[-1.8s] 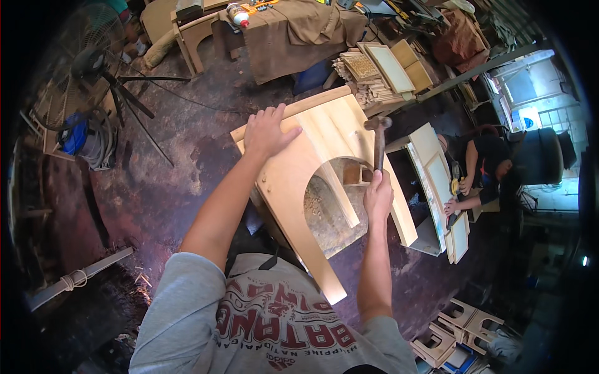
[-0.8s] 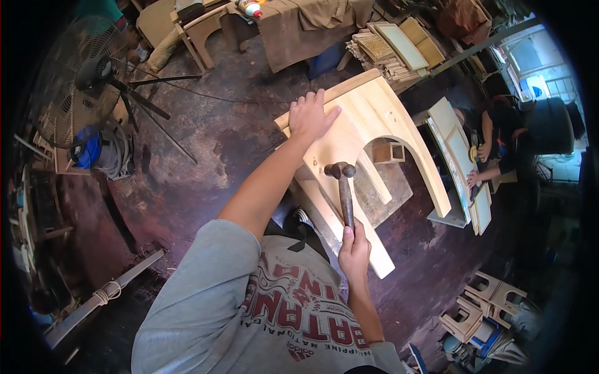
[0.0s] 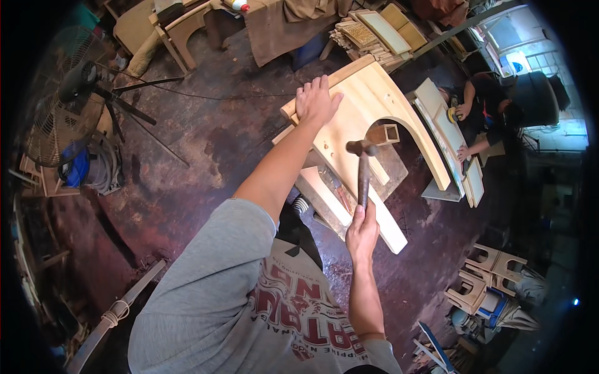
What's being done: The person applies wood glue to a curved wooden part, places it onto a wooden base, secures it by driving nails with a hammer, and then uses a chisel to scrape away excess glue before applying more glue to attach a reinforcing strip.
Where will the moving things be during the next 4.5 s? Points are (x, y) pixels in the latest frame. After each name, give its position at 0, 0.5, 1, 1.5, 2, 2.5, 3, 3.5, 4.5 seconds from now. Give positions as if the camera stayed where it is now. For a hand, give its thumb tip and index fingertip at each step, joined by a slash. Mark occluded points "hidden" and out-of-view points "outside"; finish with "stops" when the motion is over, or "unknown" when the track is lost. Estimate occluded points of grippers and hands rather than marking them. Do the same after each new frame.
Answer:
claw hammer: (363, 171) (349, 169) (355, 159) (427, 150) (402, 139) (444, 205) stops
flat-bladed hand saw with wooden handle: hidden hidden hidden hidden (340, 185) (338, 183) (340, 186) (413, 138) (403, 124)
left hand: (341, 94)/(324, 74) (341, 93)/(327, 75) (334, 91)/(323, 74) (337, 95)/(329, 75) (337, 97)/(333, 77) (337, 96)/(331, 76) (339, 98)/(332, 78) (345, 105)/(340, 84) (383, 195)/(379, 193)
right hand: (360, 205)/(364, 195) (350, 204)/(354, 196) (350, 200)/(353, 189) (409, 186)/(409, 181) (368, 193)/(370, 186) (350, 199)/(350, 197) (348, 197)/(348, 192) (406, 168)/(403, 157) (399, 146)/(400, 137)

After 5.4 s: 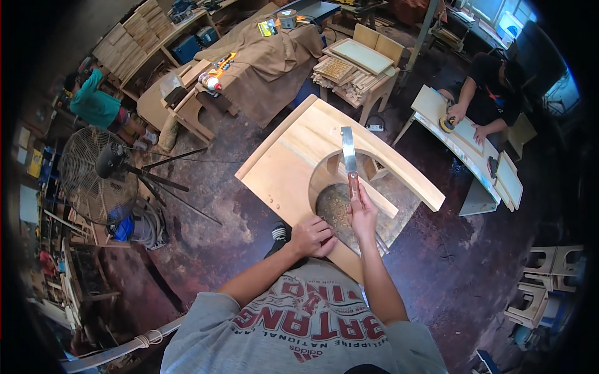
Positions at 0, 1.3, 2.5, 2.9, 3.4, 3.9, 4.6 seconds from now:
flat-bladed hand saw with wooden handle: (351, 166) (353, 153) (344, 154) (346, 147) (342, 155) (343, 153) (346, 146)
left hand: (335, 236)/(329, 234) (353, 259)/(360, 239) (348, 264)/(355, 241) (348, 267)/(356, 243) unknown
right hand: (352, 197)/(358, 180) (353, 178)/(358, 165) (344, 181)/(351, 167) (346, 173)/(351, 163) (344, 184)/(348, 171) (347, 178)/(352, 163) (352, 170)/(357, 157)

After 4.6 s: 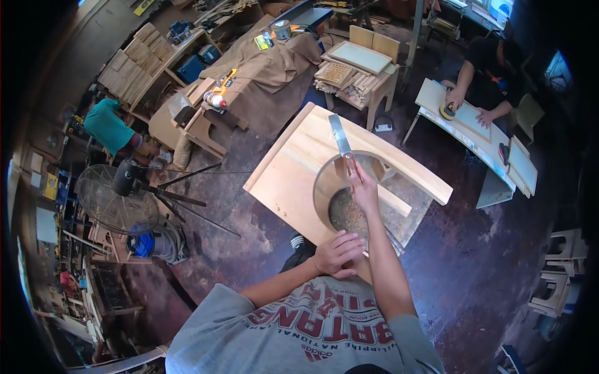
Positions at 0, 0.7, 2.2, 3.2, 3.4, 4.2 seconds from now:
flat-bladed hand saw with wooden handle: (343, 150) (318, 204) (286, 245) (293, 236) (289, 250) (281, 233)
left hand: (357, 270)/(363, 244) (316, 270)/(314, 261) (245, 314)/(247, 314) (246, 315)/(249, 315) (247, 317)/(250, 317) (348, 288)/(355, 266)
right hand: (352, 173)/(355, 159) (343, 230)/(341, 214) (284, 268)/(295, 252) (294, 264)/(303, 247) (292, 277)/(301, 260) (286, 263)/(296, 248)

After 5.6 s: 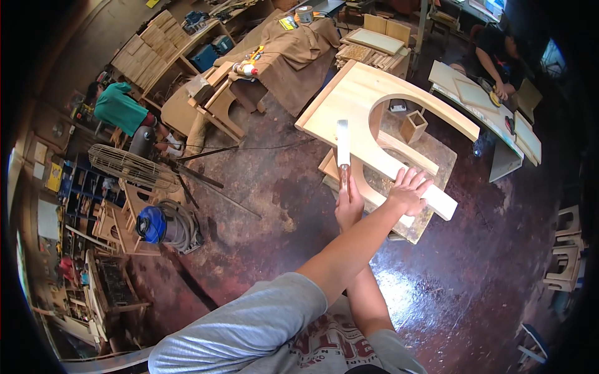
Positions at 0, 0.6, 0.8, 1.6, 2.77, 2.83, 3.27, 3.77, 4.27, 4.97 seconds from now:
flat-bladed hand saw with wooden handle: (343, 157) (292, 224) (307, 215) (400, 202) (405, 185) stops
wooden stool with arched legs: (367, 131) (367, 131) (367, 131) (367, 131) (368, 72) (365, 65) (359, 53) (318, 33) (332, 105) (377, 131)
left hand: (425, 199)/(429, 177) (430, 200)/(434, 179) (426, 198)/(431, 178) (314, 236)/(307, 231) (301, 32)/(319, 34) outside/(310, 3) outside (254, 80)/(271, 75) (265, 96)/(279, 101) (333, 96)/(337, 108)
right hand: (342, 185)/(349, 171) (316, 233)/(312, 224) (331, 235)/(325, 227) (425, 217)/(424, 216) (417, 111)/(429, 97) (377, 91)/(427, 51) (406, 186)/(405, 167) outside (386, 45)/(406, 55) (427, 98)/(433, 105)

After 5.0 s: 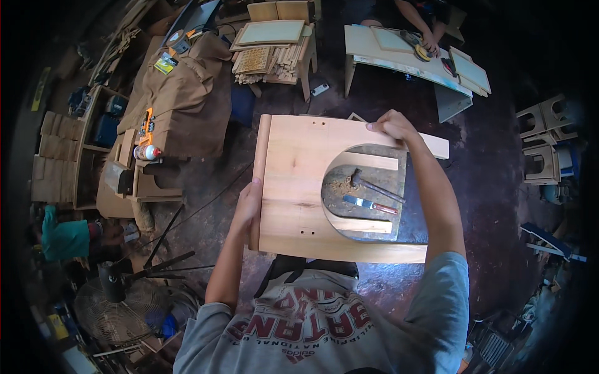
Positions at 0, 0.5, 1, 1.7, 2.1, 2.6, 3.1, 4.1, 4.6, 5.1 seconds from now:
wood glue bottle with red cap: (147, 152) (147, 152) (151, 154) (377, 148) (450, 158) (424, 132) (371, 102) (361, 104) (354, 97) (360, 106)
left hand: (256, 176)/(267, 182) (173, 160)/(176, 164) (152, 140)/(158, 145) (307, 155)/(307, 136) (306, 114)/(307, 115) (307, 117)/(304, 115) (291, 144)/(288, 137) (297, 144)/(286, 133) stops
right hand: (368, 125)/(376, 125) (408, 173)/(416, 166) (403, 319)/(406, 320) (368, 153)/(375, 139) (446, 156)/(444, 147) (420, 134)/(419, 127) (358, 100)/(366, 92) (351, 104)/(356, 93) (342, 101)/(351, 88) (345, 105)/(355, 94)

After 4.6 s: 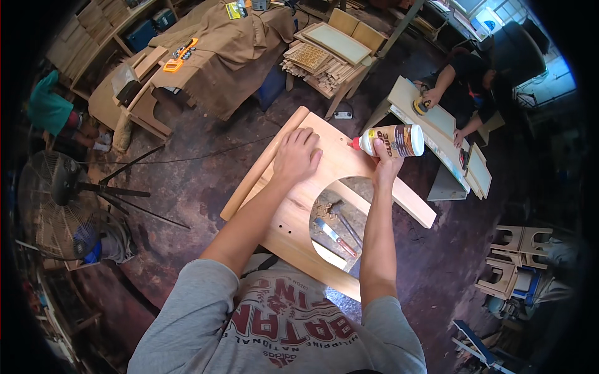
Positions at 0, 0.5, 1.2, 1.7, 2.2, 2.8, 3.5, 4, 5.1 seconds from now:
wood glue bottle with red cap: (390, 141) (392, 151) (391, 152) (390, 139) (388, 133) (386, 143) (413, 153) (347, 238) (350, 249)
left hand: (319, 150)/(316, 136) (319, 149)/(316, 136) (319, 149)/(317, 136) (318, 150)/(316, 137) (318, 149)/(317, 135) (318, 149)/(316, 135) (315, 150)/(315, 138) (282, 166)/(285, 153) (248, 184)/(250, 166)
right hand: (377, 138)/(390, 132) (379, 143)/(391, 139) (378, 142)/(391, 138) (374, 135)/(388, 128) (379, 133)/(386, 125) (373, 137)/(382, 129) (398, 153)/(404, 143) (336, 240)/(347, 229) (329, 247)/(345, 234)

